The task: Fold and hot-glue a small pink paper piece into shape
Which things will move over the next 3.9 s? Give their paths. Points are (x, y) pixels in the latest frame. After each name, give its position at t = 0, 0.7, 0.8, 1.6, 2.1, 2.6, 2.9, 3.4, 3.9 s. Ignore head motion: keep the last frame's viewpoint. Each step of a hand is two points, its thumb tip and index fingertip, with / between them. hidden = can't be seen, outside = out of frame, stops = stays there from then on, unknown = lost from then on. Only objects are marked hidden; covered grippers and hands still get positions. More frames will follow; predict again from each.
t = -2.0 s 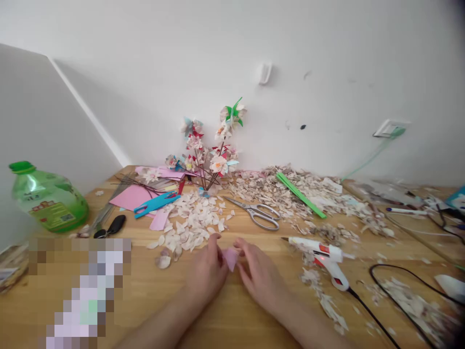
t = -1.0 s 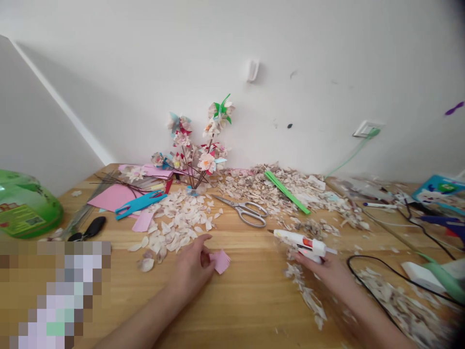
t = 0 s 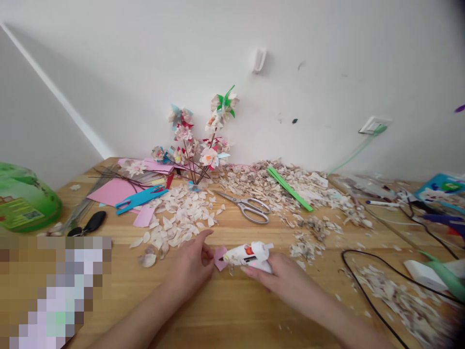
small pink paper piece: (219, 258) (219, 257) (219, 257) (222, 259) (222, 258) (220, 258) (219, 259) (222, 258) (217, 236)
white hot glue gun: (248, 255) (242, 256) (242, 256) (249, 250) (255, 245) (243, 256) (243, 256) (260, 242) (279, 235)
left hand: (213, 257)/(215, 234) (210, 259)/(215, 236) (210, 260)/(215, 236) (210, 260)/(213, 236) (207, 261)/(212, 236) (210, 259)/(212, 235) (210, 259)/(212, 235) (207, 258)/(212, 235) (210, 238)/(201, 220)
right hand: (247, 267)/(247, 267) (241, 269)/(240, 265) (241, 269)/(239, 265) (247, 259)/(251, 258) (253, 256)/(254, 251) (241, 269)/(241, 266) (241, 267)/(243, 264) (255, 253)/(254, 251) (272, 240)/(269, 238)

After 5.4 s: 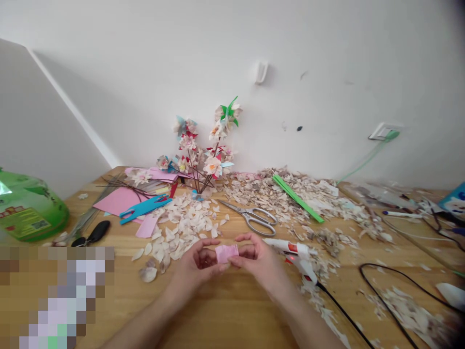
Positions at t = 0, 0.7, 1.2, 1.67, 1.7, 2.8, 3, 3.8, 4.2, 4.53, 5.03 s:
small pink paper piece: (227, 253) (222, 257) (220, 256) (217, 253) (216, 252) (213, 252) stops
left hand: (227, 265)/(220, 243) (225, 264)/(213, 241) (226, 264)/(212, 239) (221, 256)/(207, 239) (221, 255)/(207, 239) (217, 250)/(204, 246) (214, 250)/(204, 247) (214, 252)/(205, 251) (212, 252)/(203, 248) stops
right hand: (229, 258)/(236, 242) (226, 256)/(234, 244) (227, 258)/(236, 244) (259, 248)/(258, 244) (269, 238)/(267, 237) (266, 186)/(265, 185) (275, 186)/(272, 188) (285, 182)/(277, 197) (270, 199)/(270, 197) (269, 199)/(270, 197) (286, 178)/(286, 185)

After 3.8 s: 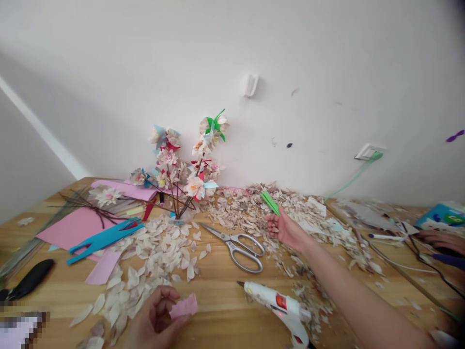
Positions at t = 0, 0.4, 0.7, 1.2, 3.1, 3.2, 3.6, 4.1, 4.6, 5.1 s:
small pink paper piece: (185, 307) (183, 306) (183, 306) (183, 306) hidden hidden hidden (193, 310) (197, 320) outside
right hand: (274, 208)/(265, 223) (258, 222)/(258, 219) (257, 222)/(258, 219) (275, 205)/(276, 213) outside unknown

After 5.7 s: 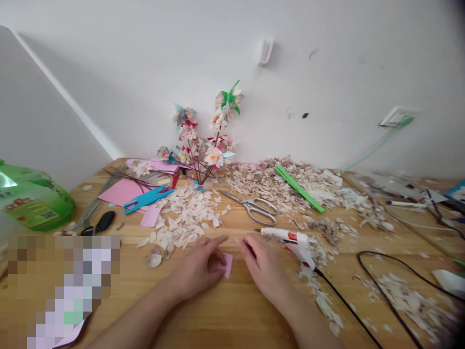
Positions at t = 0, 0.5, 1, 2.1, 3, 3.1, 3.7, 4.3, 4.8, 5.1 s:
white hot glue gun: (292, 240) (292, 240) (286, 239) (264, 260) (268, 261) (268, 260) (269, 261) (261, 264) (259, 266) (258, 262)
right hand: (239, 241)/(243, 257) (311, 276)/(310, 274) (277, 247)/(281, 243) (259, 275)/(255, 267) (264, 275)/(258, 263) (264, 274)/(257, 262) (264, 276)/(260, 267) (258, 281)/(251, 265) (256, 282)/(252, 273) (255, 278)/(253, 271)

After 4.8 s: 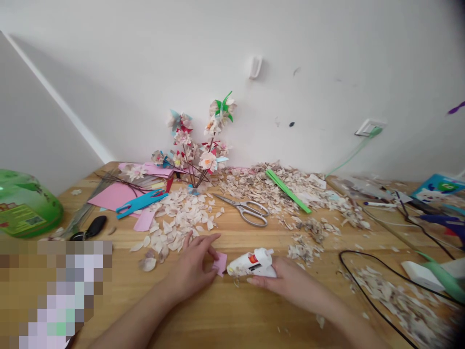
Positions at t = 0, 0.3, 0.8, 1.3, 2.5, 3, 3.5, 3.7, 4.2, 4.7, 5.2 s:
white hot glue gun: (252, 264) (251, 260) (250, 249) (249, 260) hidden (249, 256) (258, 252) (261, 250) (270, 237) stops
left hand: (213, 267)/(221, 237) (214, 268)/(222, 239) (213, 269)/(221, 240) (213, 269)/(220, 237) (212, 270)/(220, 239) (213, 270)/(221, 239) (212, 269)/(221, 239) (212, 268)/(220, 239) (205, 247)/(209, 229) (206, 252)/(212, 232) (210, 262)/(220, 239)
right hand: (250, 280)/(246, 272) (249, 276)/(247, 270) (248, 262)/(248, 258) (249, 276)/(250, 273) unknown

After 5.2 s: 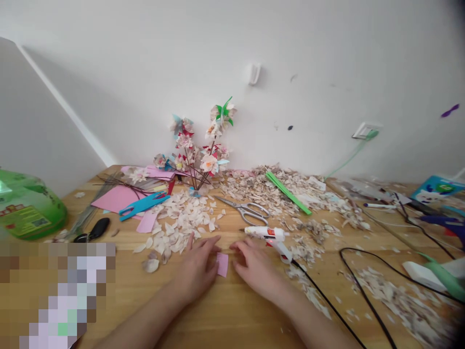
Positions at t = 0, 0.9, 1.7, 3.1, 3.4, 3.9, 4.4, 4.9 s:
small pink paper piece: (222, 265) (220, 255) (222, 261) (222, 266) (221, 264) (220, 263) stops
left hand: (212, 263)/(222, 240) (213, 249)/(210, 230) (223, 252)/(215, 235) (222, 253)/(214, 243) (224, 252)/(211, 240) (227, 254)/(210, 239) (221, 253)/(213, 242) (222, 253)/(211, 241)
right hand: (239, 262)/(230, 251) (229, 250)/(228, 236) (227, 250)/(230, 238) (231, 255)/(222, 258) (232, 254)/(228, 246) (226, 255)/(233, 246) (232, 255)/(229, 254) (234, 258)/(226, 256)

